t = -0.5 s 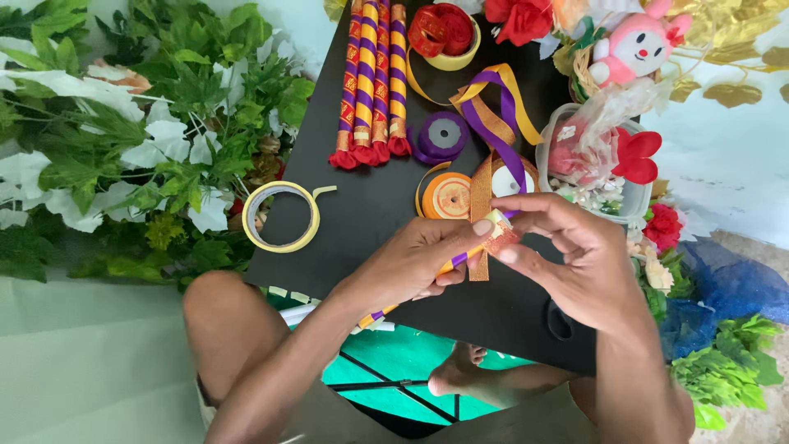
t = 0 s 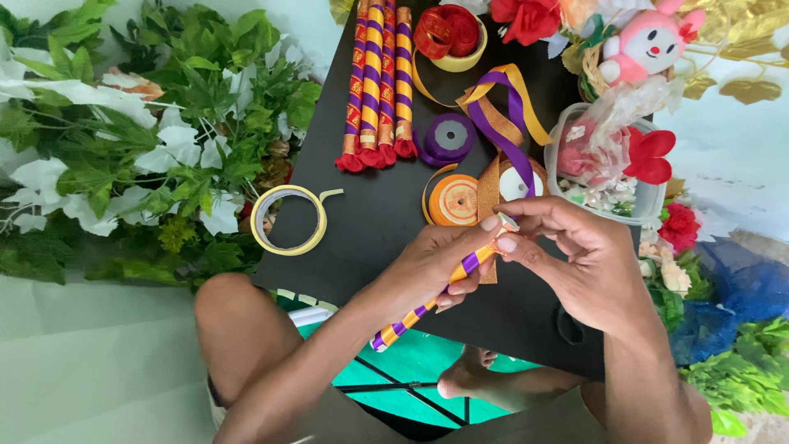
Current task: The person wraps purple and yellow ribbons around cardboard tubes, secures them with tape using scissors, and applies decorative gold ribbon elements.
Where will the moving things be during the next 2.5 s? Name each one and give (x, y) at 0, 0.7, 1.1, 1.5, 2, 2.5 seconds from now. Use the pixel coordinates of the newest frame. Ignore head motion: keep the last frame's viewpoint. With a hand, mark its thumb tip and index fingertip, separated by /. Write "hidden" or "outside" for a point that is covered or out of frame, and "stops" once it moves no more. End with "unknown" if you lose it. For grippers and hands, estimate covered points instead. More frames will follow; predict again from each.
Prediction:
short piece of red-gold glitter ribbon: (508, 234) (501, 233) (498, 229) (495, 228) stops
left hand: (495, 220)/(475, 276) (483, 211)/(480, 270) (480, 201)/(464, 259) (479, 202)/(465, 265) (479, 211)/(464, 271) (475, 212)/(463, 270)
right hand: (501, 247)/(498, 210) (500, 242)/(495, 217) (506, 233)/(509, 239) (506, 230)/(513, 244) (505, 236)/(508, 243) (500, 234)/(489, 202)

